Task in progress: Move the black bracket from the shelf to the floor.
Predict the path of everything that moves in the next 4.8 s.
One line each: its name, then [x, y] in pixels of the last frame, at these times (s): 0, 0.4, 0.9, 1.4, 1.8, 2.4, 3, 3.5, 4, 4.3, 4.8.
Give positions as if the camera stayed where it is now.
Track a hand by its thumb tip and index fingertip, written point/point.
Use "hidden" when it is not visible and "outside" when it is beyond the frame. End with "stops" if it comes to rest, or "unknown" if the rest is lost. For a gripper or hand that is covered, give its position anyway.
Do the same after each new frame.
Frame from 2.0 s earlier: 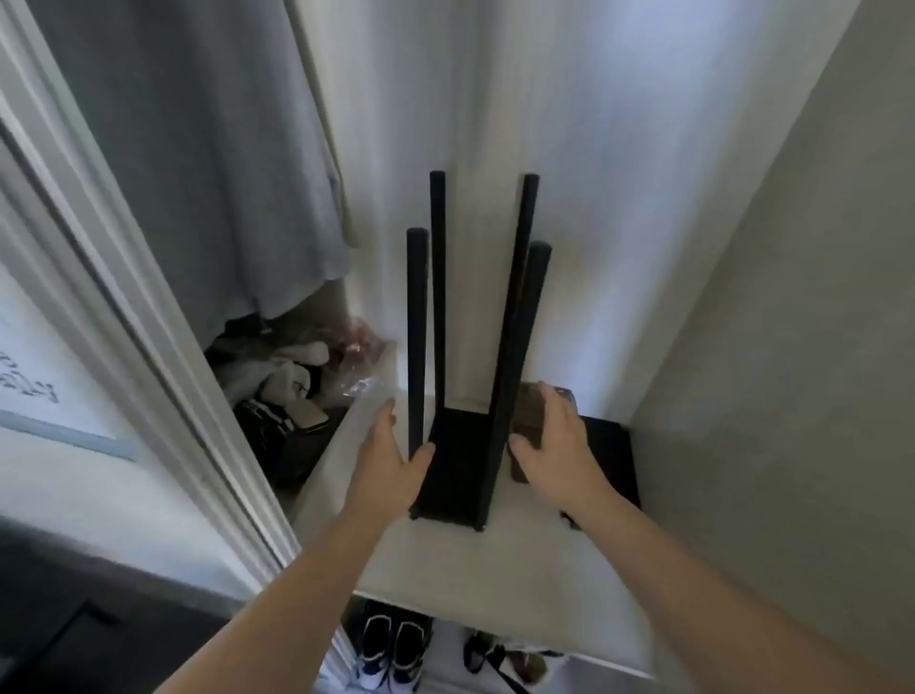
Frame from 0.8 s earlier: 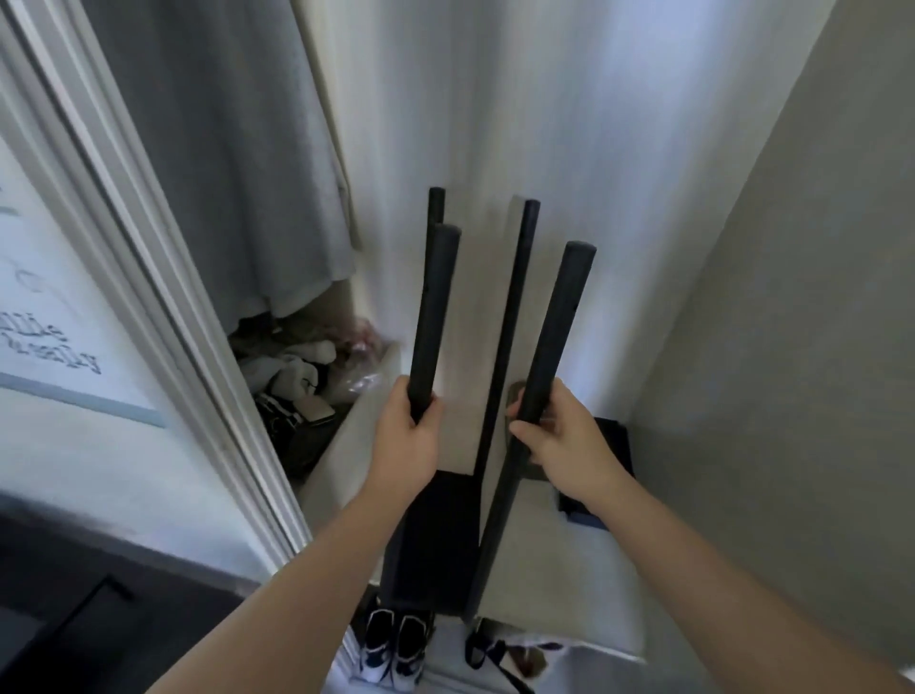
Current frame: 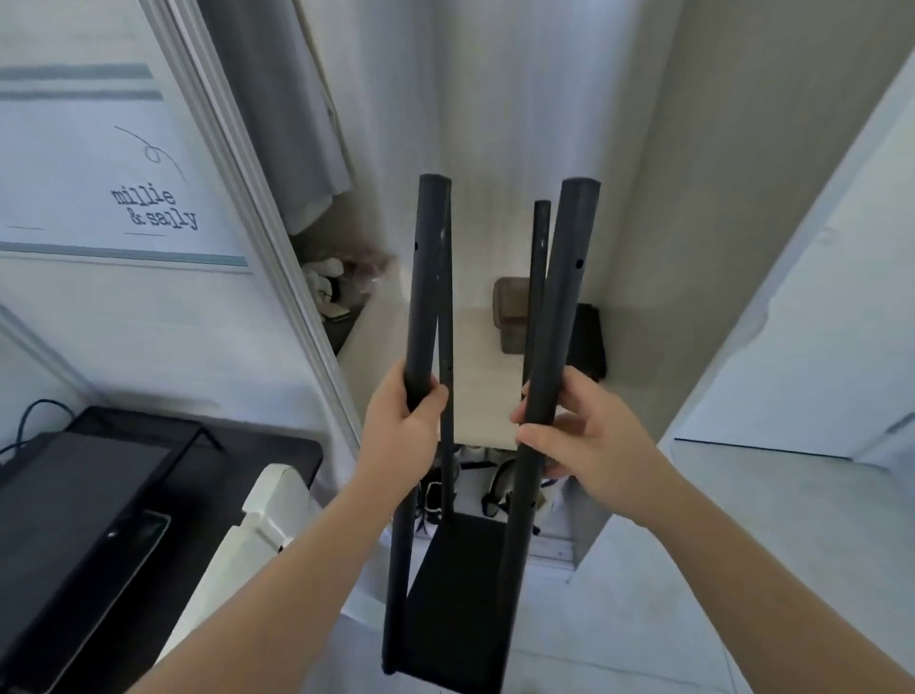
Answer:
black four-post bracket: [479, 465] [479, 618] outside outside outside outside outside outside outside stops
left hand: [440, 387]/[437, 393] [470, 528]/[465, 525] outside outside outside outside outside outside outside outside [667, 664]/[645, 577]
right hand: [516, 428]/[522, 405] [511, 656]/[521, 622] outside outside outside outside outside outside outside outside outside/[780, 649]

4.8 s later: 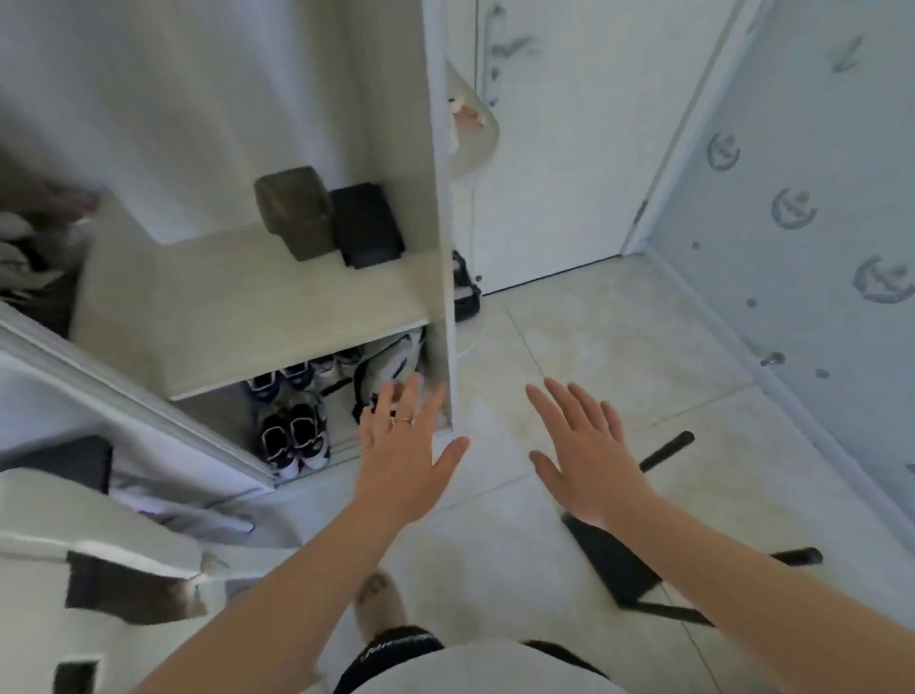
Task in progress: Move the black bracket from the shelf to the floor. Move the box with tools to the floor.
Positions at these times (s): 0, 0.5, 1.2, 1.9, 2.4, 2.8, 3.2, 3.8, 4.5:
translucent plastic box with tools: [296, 212] [296, 212] [296, 212] [295, 218] [273, 256] [285, 316] [307, 372] [465, 484] outside
left hand: [460, 433]/[437, 381] [263, 354]/[245, 329] [274, 228]/[258, 239] [266, 222]/[261, 229] [220, 261]/[211, 259] [197, 299]/[194, 296] [217, 332]/[219, 331] [392, 445]/[398, 445] [592, 655]/[596, 661]
right hand: [531, 446]/[534, 380] [329, 367]/[332, 313] [299, 218]/[314, 195] [308, 210]/[320, 208] [301, 213]/[312, 202] [302, 253]/[316, 252] [344, 351]/[343, 352] [508, 526]/[514, 530] outside

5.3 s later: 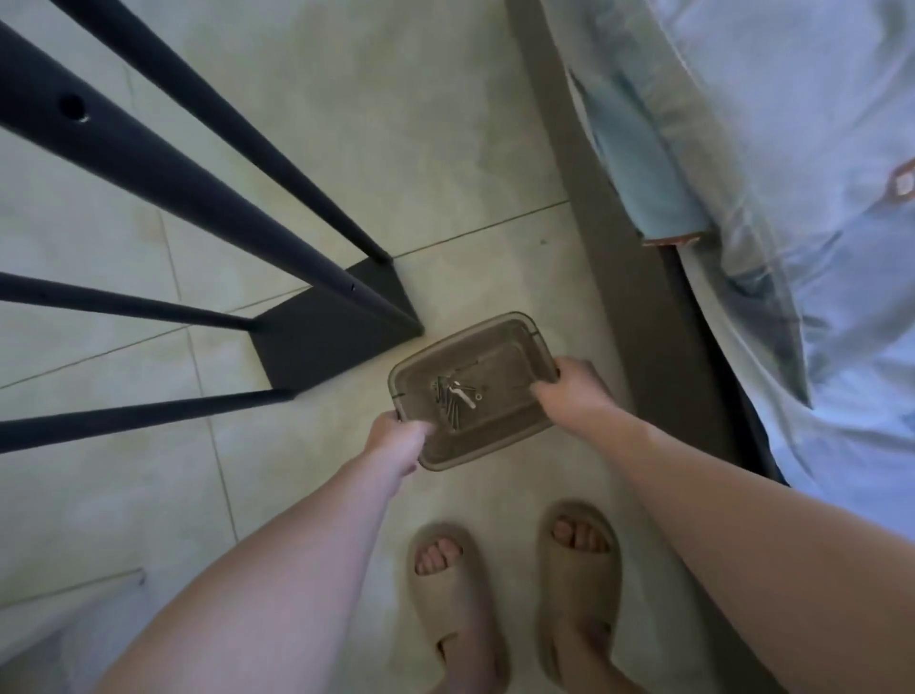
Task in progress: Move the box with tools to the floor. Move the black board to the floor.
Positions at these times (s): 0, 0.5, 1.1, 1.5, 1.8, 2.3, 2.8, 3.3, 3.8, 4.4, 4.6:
left hand: [432, 425]/[426, 423] [442, 447]/[416, 423] unknown
right hand: [533, 383]/[543, 377] [553, 429]/[558, 384] unknown

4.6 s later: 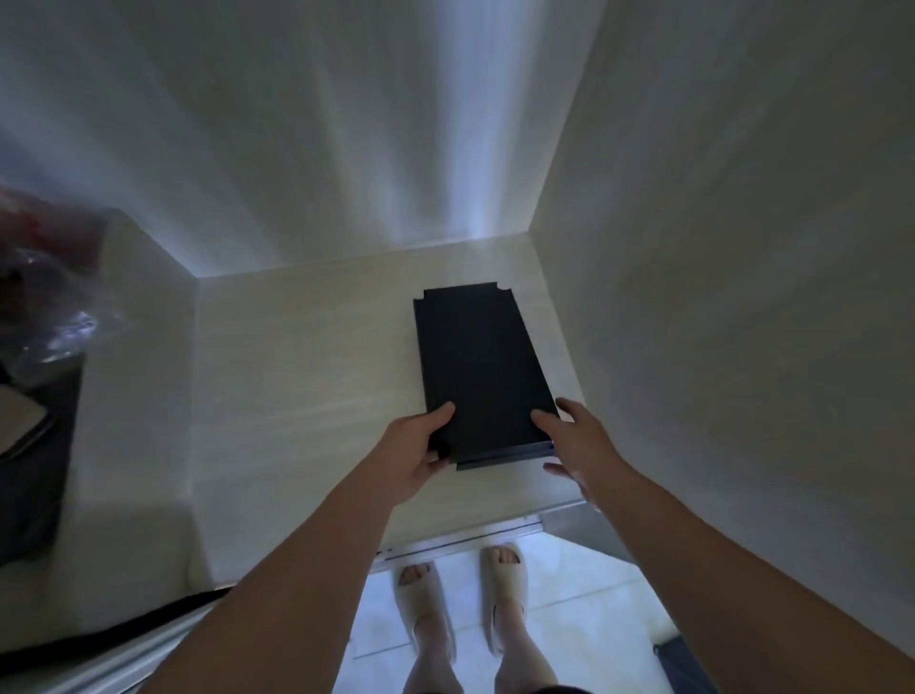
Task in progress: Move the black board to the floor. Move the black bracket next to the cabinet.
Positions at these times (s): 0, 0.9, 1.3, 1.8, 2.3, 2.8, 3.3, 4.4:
black notched board: [483, 372] outside outside outside outside outside [635, 683] outside
left hand: [455, 409]/[460, 417] outside outside outside outside outside outside outside
right hand: [534, 412]/[548, 400] outside outside outside outside outside outside outside

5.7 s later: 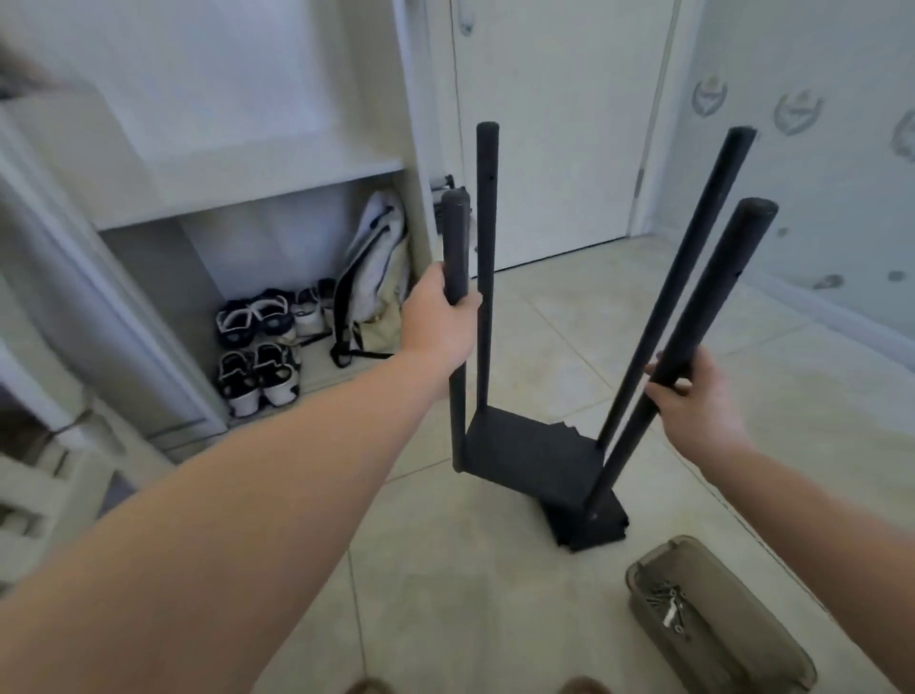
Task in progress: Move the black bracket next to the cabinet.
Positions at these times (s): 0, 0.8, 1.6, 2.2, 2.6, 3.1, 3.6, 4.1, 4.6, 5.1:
black four-post bracket: [565, 365] [423, 432] [420, 421] [469, 420] [519, 401] [426, 423] [403, 427] [409, 428] [411, 450] [411, 450]
left hand: [472, 290]/[469, 282] [319, 416]/[312, 404] [324, 442]/[317, 442] [401, 426]/[390, 424] [457, 401]/[446, 401] [351, 428]/[339, 429] [314, 436]/[303, 436] [327, 450]/[286, 452] [527, 519]/[508, 511] [607, 495]/[579, 492]
right hand: [650, 383]/[656, 359] [482, 418]/[477, 397] [474, 410]/[478, 400] [547, 405]/[547, 392] [600, 388]/[603, 377] [498, 396]/[499, 379] [478, 408]/[481, 388] [497, 407]/[502, 387] [594, 439]/[598, 413] [632, 456]/[638, 440]

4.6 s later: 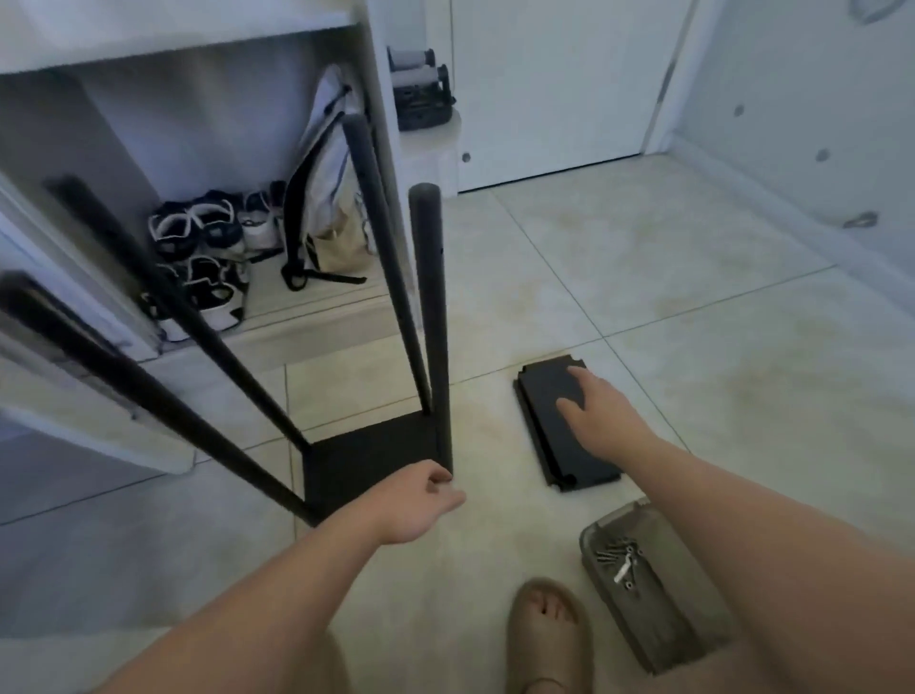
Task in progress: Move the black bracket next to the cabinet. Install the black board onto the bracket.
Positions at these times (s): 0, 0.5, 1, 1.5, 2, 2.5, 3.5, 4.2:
black notched board: [568, 421] [568, 421] [578, 416] [642, 361] [699, 150] [36, 12] [196, 8] [245, 163]
left hand: [468, 489]/[450, 474] [572, 451]/[543, 444] [569, 452]/[564, 437] [593, 391]/[590, 360] [493, 236]/[580, 123] outside [109, 151]/[173, 190] [177, 220]/[203, 246]
right hand: [561, 397]/[570, 365] [606, 409]/[615, 391] [606, 416]/[620, 406] [694, 379]/[685, 384] [834, 168]/[787, 192] outside/[210, 27] [293, 116]/[284, 120] [299, 176]/[300, 196]

